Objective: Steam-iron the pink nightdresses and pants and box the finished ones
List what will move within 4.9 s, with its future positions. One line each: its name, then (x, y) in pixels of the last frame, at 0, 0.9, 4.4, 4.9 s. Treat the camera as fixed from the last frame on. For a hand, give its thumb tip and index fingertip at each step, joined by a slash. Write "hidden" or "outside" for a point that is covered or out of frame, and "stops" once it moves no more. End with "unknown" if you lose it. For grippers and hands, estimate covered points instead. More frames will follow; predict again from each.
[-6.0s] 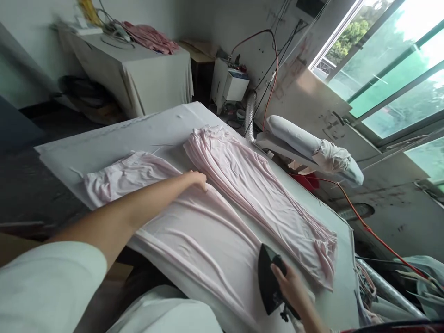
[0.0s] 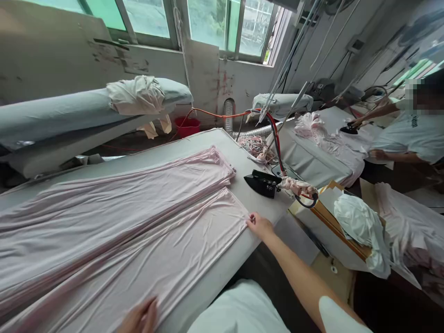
pale pink pants: (146, 264) (113, 297) (140, 207) (140, 207)
pale pink pants: hidden hidden (155, 296) (119, 291)
left hand: (155, 296)/(156, 295) (179, 219)/(181, 219) unknown
right hand: (248, 221)/(249, 220) (245, 211)/(244, 211) (290, 203)/(293, 202) (247, 208)/(246, 209)

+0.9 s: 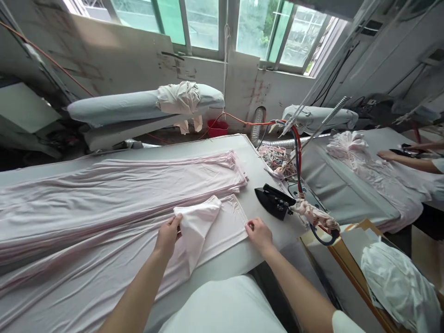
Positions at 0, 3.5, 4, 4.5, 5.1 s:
black steam iron: (273, 201) (273, 201) (273, 201) (270, 201) (225, 223)
pale pink pants: (118, 268) (158, 194) stops
pale pink pants: hidden (142, 285) (117, 267) (122, 288) (128, 311)
right hand: (248, 225)/(248, 225) (297, 235)/(301, 236) (249, 224)/(248, 225) (270, 198)/(273, 192) (214, 223)/(223, 222)

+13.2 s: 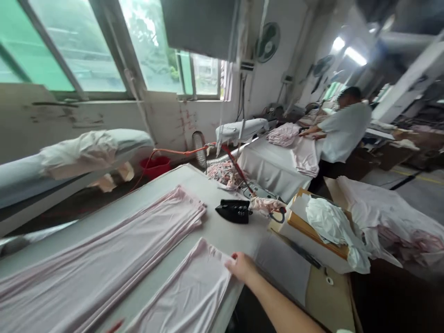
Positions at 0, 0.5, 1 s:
black steam iron: (234, 211) (234, 211) (238, 223)
pale pink pants: (184, 296) (213, 256) outside
right hand: (228, 265)/(230, 261) (231, 253)/(233, 246) (233, 218)/(236, 216)

